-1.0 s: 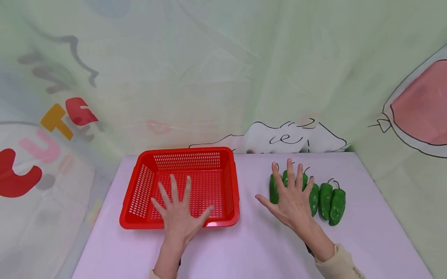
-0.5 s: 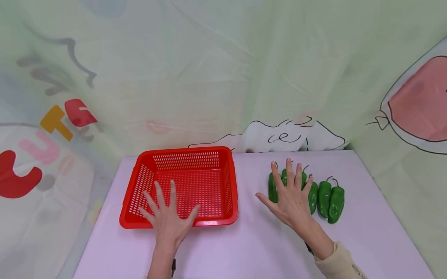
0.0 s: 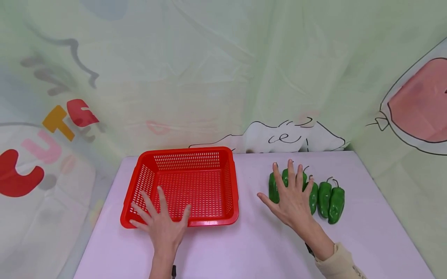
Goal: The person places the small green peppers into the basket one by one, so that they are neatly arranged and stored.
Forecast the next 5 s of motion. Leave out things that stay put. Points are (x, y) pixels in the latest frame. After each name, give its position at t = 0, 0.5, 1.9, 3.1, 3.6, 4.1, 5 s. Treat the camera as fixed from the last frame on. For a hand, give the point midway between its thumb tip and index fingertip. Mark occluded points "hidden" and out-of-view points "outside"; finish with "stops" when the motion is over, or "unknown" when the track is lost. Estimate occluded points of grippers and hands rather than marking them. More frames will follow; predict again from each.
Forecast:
left hand: (185, 196) (175, 197) (151, 201) (151, 206) stops
right hand: (276, 179) (277, 180) (308, 180) (343, 187) (348, 192) (352, 196) (349, 197)

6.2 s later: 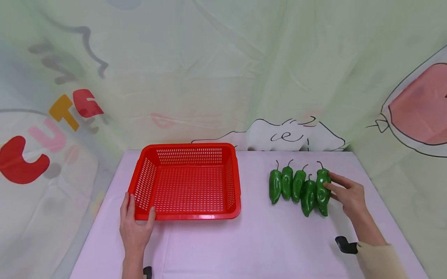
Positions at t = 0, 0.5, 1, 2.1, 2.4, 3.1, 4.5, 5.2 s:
green pepper: (323, 190) (287, 177) (248, 166) (184, 173) (175, 180) (165, 184) (156, 192) (156, 192)
right hand: (336, 178) (300, 164) (260, 156) (195, 161) (185, 169) (174, 174) (173, 180) (180, 168)

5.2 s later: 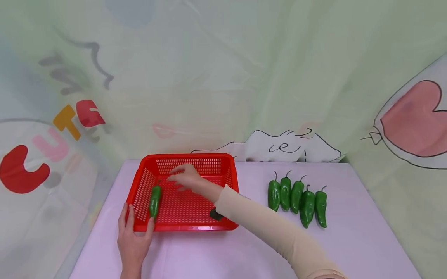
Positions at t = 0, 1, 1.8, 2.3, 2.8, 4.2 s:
right hand: (180, 176) (245, 167) (305, 168) (337, 184) (340, 191) (332, 195)

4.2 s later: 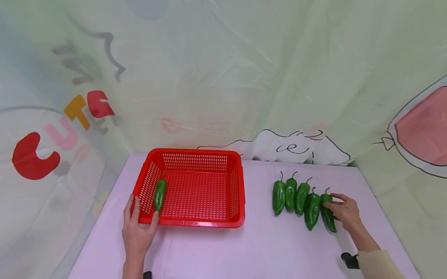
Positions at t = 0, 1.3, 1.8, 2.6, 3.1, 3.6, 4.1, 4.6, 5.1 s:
green pepper: (328, 212) (297, 190) (268, 179) (220, 171) (194, 175) (175, 184) (173, 188) (172, 194) (170, 195)
right hand: (339, 199) (310, 174) (284, 163) (233, 155) (206, 161) (186, 170) (185, 176) (181, 182) (180, 181)

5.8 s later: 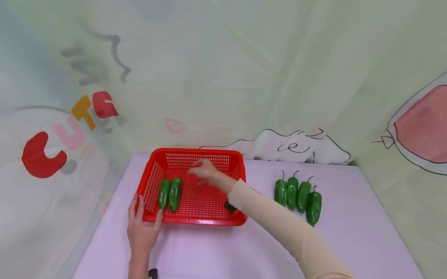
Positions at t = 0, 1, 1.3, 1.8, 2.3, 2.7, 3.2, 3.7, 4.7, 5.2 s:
green pepper: (314, 208) (314, 208) (314, 208) (314, 208) (314, 208) (314, 208) (314, 208) (313, 207) (306, 190) (278, 178)
right hand: (201, 169) (252, 165) (284, 168) (319, 179) (338, 188) (330, 190) (327, 193) (327, 192) (319, 173) (289, 161)

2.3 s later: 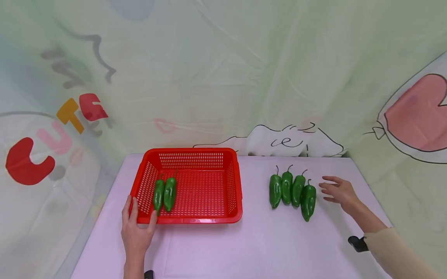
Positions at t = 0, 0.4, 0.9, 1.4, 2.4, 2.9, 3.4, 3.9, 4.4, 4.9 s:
green pepper: (308, 201) (308, 201) (307, 202) (306, 201) (298, 185) (270, 174) (234, 169) (197, 174) (184, 186) (182, 198)
right hand: (331, 181) (324, 183) (321, 186) (321, 186) (313, 167) (282, 157) (245, 152) (206, 159) (192, 171) (189, 183)

